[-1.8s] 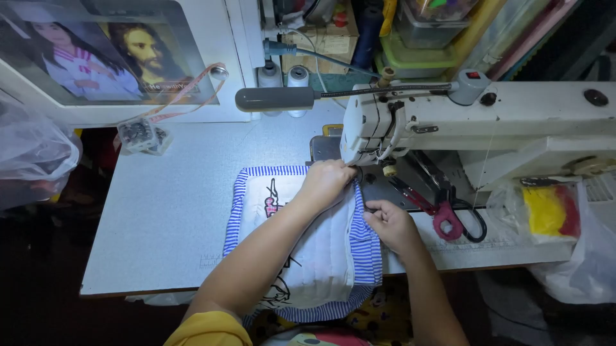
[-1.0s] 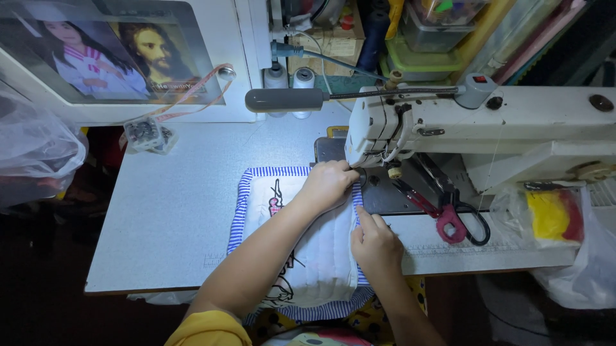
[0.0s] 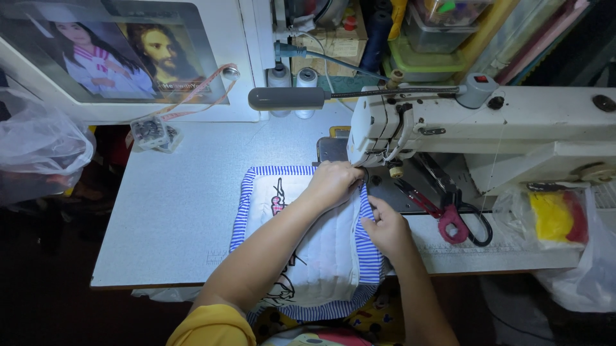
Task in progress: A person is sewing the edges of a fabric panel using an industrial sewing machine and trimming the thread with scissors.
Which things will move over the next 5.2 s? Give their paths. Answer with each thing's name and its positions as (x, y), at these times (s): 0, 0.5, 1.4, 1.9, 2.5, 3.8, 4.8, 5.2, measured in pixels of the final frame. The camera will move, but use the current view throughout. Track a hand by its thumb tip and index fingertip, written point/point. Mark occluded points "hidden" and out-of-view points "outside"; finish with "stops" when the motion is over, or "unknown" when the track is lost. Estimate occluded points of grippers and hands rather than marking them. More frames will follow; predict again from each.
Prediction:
small red thread snips: (417, 196) (417, 196) (417, 196) (417, 196) (417, 196) (414, 188) (382, 167) (377, 178)
left hand: (358, 181)/(360, 179) (355, 191)/(356, 187) (351, 203)/(354, 190) (350, 203)/(353, 189) (349, 205)/(352, 187) (349, 203)/(356, 188) (347, 208)/(359, 193) (348, 206)/(359, 193)
right hand: (366, 223)/(371, 202) (365, 223)/(361, 210) (358, 182)/(365, 178) (359, 176)/(373, 168) (359, 163)/(369, 154) (403, 196)/(411, 180) (361, 176)/(373, 173) (370, 190)/(363, 181)

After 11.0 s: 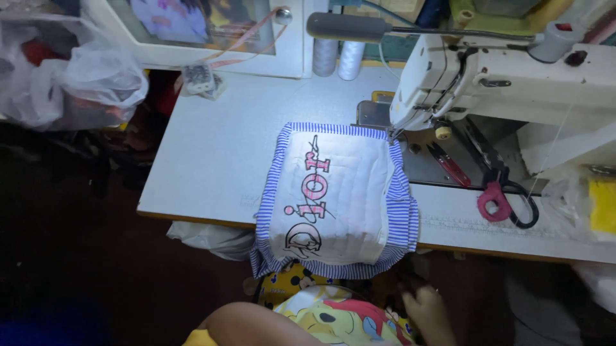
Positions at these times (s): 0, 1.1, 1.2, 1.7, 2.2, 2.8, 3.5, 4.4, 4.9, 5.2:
white Dior fabric panel with blue striped trim: (336, 199) (324, 208) (321, 207) (321, 206) (325, 207) stops
right hand: (405, 294)/(411, 296) (409, 222)/(401, 201) (408, 219)/(403, 200) (400, 217)/(409, 209) (399, 228)/(415, 205) (405, 251)/(405, 227) (407, 239)/(404, 227) (396, 233)/(394, 214) (414, 233)/(411, 220) (409, 234)/(405, 222)

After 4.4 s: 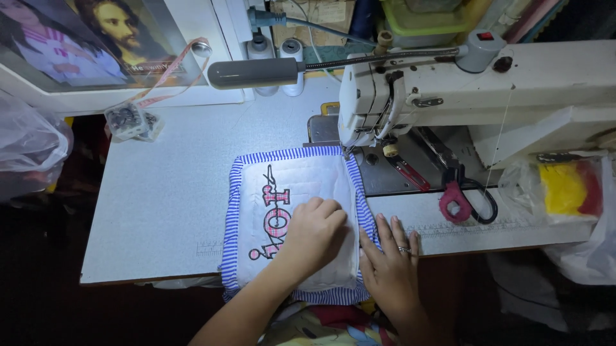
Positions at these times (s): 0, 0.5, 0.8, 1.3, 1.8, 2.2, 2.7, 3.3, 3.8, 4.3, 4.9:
left hand: (346, 222)/(344, 221) (347, 228)/(347, 229) (353, 243)/(342, 250) (349, 240)/(352, 241) (364, 259)/(368, 224) (358, 262)/(364, 238) (340, 221)/(354, 212) (352, 178)/(354, 182) (350, 177)/(349, 180) (350, 183)/(355, 187) (346, 177)/(353, 182)
right hand: (365, 254)/(360, 234) (383, 250)/(379, 236) (378, 251)/(372, 241) (374, 255)/(368, 243) (380, 254)/(380, 224) (371, 260)/(365, 241) (362, 227)/(364, 212) (361, 257)/(373, 229) (369, 221)/(375, 208) (358, 221)/(368, 203) (361, 223)/(365, 209)

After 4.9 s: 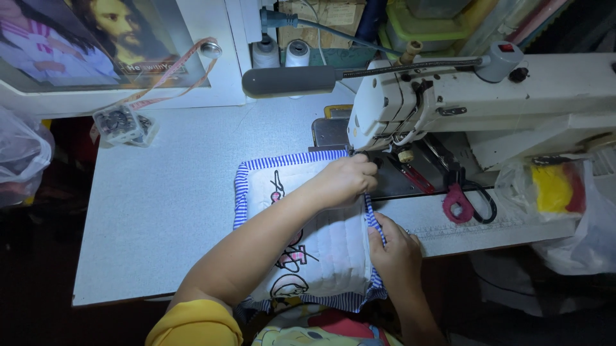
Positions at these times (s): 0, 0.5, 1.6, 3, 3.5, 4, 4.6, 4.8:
left hand: (357, 184)/(365, 189) (361, 246)/(362, 220) (367, 193)/(367, 189) (352, 184)/(351, 185) (358, 202)/(363, 181) (367, 218)/(365, 180) (367, 214)/(364, 175) (368, 213)/(362, 176)
right hand: (373, 230)/(376, 216) (373, 234)/(376, 217) (372, 237)/(379, 217) (373, 248)/(371, 227) (369, 260)/(368, 233) (370, 267)/(365, 245) (375, 263)/(366, 243) (369, 263)/(364, 242)

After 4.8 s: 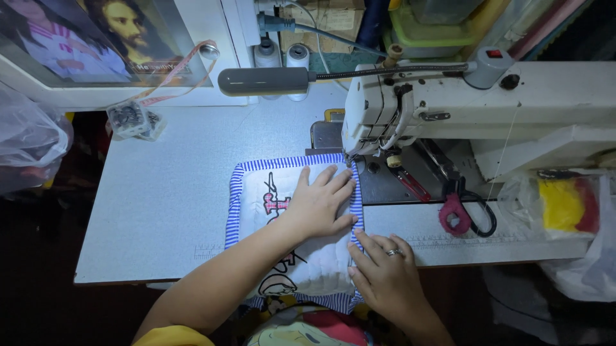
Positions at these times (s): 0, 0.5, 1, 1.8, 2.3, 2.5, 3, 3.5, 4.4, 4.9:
left hand: (357, 218)/(354, 180) (353, 220)/(356, 186) (355, 222)/(353, 184) (356, 220)/(353, 182) (356, 213)/(349, 178) (355, 209)/(347, 177) (354, 201)/(342, 175) (352, 232)/(357, 210) (350, 243)/(349, 202) (351, 241)/(350, 196)
right hand: (352, 267)/(349, 246) (362, 188)/(357, 182) (362, 203)/(358, 188) (360, 203)/(357, 187) (358, 197)/(357, 179) (359, 192)/(356, 175) (362, 194)/(362, 178) (368, 243)/(369, 224) (365, 248)/(360, 226) (358, 244)/(357, 238)

